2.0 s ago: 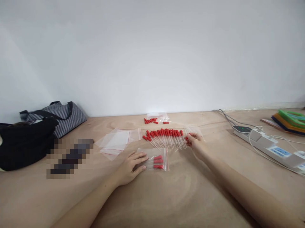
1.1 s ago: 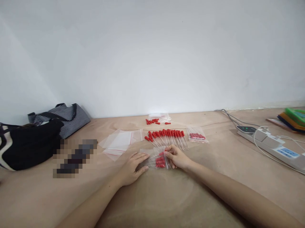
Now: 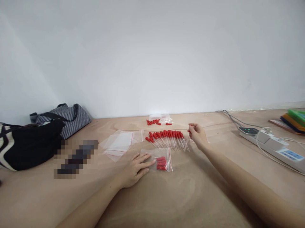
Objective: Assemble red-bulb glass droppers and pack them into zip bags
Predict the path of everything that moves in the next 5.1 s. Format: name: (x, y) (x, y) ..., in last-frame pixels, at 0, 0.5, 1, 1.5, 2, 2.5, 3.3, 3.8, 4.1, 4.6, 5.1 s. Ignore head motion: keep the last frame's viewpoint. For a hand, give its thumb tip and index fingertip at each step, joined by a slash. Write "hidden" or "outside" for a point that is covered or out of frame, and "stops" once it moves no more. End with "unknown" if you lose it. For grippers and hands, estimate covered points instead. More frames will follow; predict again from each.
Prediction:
clear zip bag: (157, 160) (156, 159) (156, 159) (155, 159) (144, 156) (144, 153) (144, 153) (144, 149) (143, 148) (139, 151) (141, 150)
red-bulb glass dropper: (181, 143) (176, 147) (158, 156) (156, 157) hidden hidden hidden hidden hidden hidden hidden
left hand: (148, 169)/(156, 161) (148, 169)/(152, 155) (148, 169)/(152, 153) (147, 167)/(153, 157) (134, 155)/(139, 151) (143, 167)/(146, 159) (144, 172)/(144, 163) (136, 160)/(138, 160) (135, 159)/(140, 159) (134, 162)/(138, 161) (136, 161)/(140, 162)

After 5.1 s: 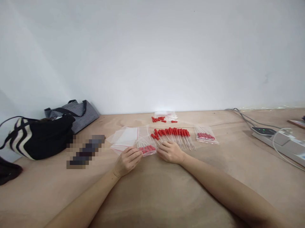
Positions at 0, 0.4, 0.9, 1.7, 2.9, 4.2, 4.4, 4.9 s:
clear zip bag: (146, 146) (145, 146) (145, 148) (149, 147) (202, 132) (206, 133) stops
clear zip bag: (126, 136) (126, 136) (126, 136) (126, 136) (126, 136) (129, 137) (139, 147) (149, 161)
red-bulb glass dropper: hidden hidden hidden (191, 139) (191, 139) (191, 137) (189, 137) (181, 151)
left hand: (141, 157)/(145, 158) (150, 155)/(154, 155) (148, 156)/(151, 158) (139, 156)/(142, 158) (139, 148)/(138, 142) (129, 144)/(134, 144) (139, 154)/(145, 152) (158, 173)/(155, 151)
right hand: (158, 152)/(159, 152) (155, 155)/(158, 156) (155, 157)/(157, 159) (156, 153)/(156, 153) (206, 133)/(205, 133) (191, 137)/(189, 130) (189, 142)/(189, 126) (183, 143)/(187, 140)

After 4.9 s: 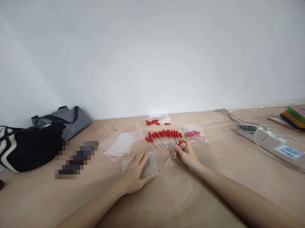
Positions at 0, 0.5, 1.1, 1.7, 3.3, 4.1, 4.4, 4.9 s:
clear zip bag: (142, 165) (147, 168) (148, 167) (151, 166) (157, 164) stops
red-bulb glass dropper: (174, 152) (174, 150) (164, 159) (162, 163) (157, 166) (158, 166) (157, 166) hidden
red-bulb glass dropper: hidden hidden hidden (182, 140) (183, 139) (173, 156) (167, 164) (159, 167)
left hand: (152, 176)/(149, 155) (158, 181)/(155, 157) (158, 180)/(155, 155) (165, 174)/(162, 153) (152, 173)/(157, 165) (151, 173)/(155, 160) stops
right hand: (175, 145)/(180, 142) (177, 144)/(183, 144) (170, 152)/(172, 151) (169, 160)/(169, 160) (184, 140)/(183, 138) (176, 152)/(175, 150) (172, 165)/(174, 163) (167, 167)/(166, 166)

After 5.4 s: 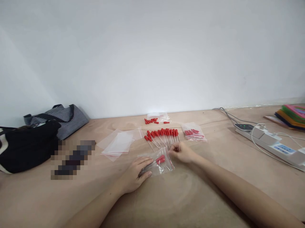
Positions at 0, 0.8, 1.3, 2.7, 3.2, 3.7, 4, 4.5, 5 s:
red-bulb glass dropper: (178, 137) (181, 142) (175, 152) (158, 167) hidden hidden hidden hidden hidden
red-bulb glass dropper: hidden hidden hidden (178, 137) (179, 137) (183, 135) (178, 148) (167, 154) (159, 158)
right hand: (171, 150)/(172, 152) (182, 129)/(182, 130) (182, 137)/(184, 139) (165, 164)/(167, 162) (177, 132)/(176, 134) (179, 128)/(180, 126) (185, 135)/(185, 135) (173, 144)/(177, 145) (162, 155)/(165, 157)

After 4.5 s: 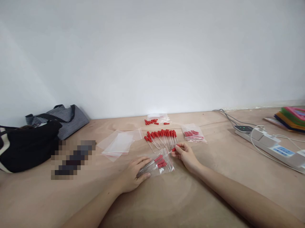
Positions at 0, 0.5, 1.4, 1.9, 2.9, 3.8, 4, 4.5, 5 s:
clear zip bag: (157, 163) (156, 163) (156, 163) (156, 164) (157, 164) (157, 164) (156, 164) (155, 166) (141, 161)
red-bulb glass dropper: (167, 155) (159, 159) (153, 160) hidden hidden hidden hidden hidden hidden
red-bulb glass dropper: hidden hidden (176, 138) (176, 140) (175, 147) (158, 159) (154, 160) hidden hidden
left hand: (149, 174)/(152, 161) (149, 174)/(153, 161) (149, 175)/(153, 161) (149, 175)/(153, 162) (149, 176)/(152, 162) (149, 175)/(152, 158) (149, 175)/(153, 158) (147, 179)/(152, 162) (132, 155)/(133, 149)
right hand: (173, 145)/(177, 146) (162, 156)/(165, 158) (161, 157)/(161, 158) (173, 142)/(173, 143) (181, 136)/(184, 140) (162, 154)/(164, 153) (160, 152)/(161, 155) (163, 157)/(162, 153) (157, 169)/(150, 164)

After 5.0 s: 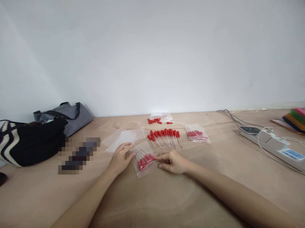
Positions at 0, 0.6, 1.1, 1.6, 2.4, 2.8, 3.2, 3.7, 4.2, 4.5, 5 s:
clear zip bag: (144, 159) (142, 149) (142, 149) (142, 147) (140, 149) (141, 149) (138, 151) (140, 151) (139, 152) (138, 152) (149, 144)
left hand: (135, 153)/(136, 148) (139, 164)/(142, 154) (135, 160)/(139, 160) (133, 159)/(137, 158) (130, 159)/(137, 160) (135, 160)/(140, 160) (135, 162)/(142, 161) (133, 161)/(139, 161) (138, 160)/(142, 160) (140, 161)/(144, 161) (127, 157)/(130, 149)
right hand: (160, 168)/(153, 163) (155, 156)/(156, 158) (149, 158)/(150, 156) (140, 157)/(143, 160) (145, 157)/(147, 158) (143, 159)/(145, 161) (145, 159)/(148, 162) (156, 156)/(157, 156) (150, 156)/(151, 157) (148, 161)/(149, 161) (161, 142)/(160, 143)

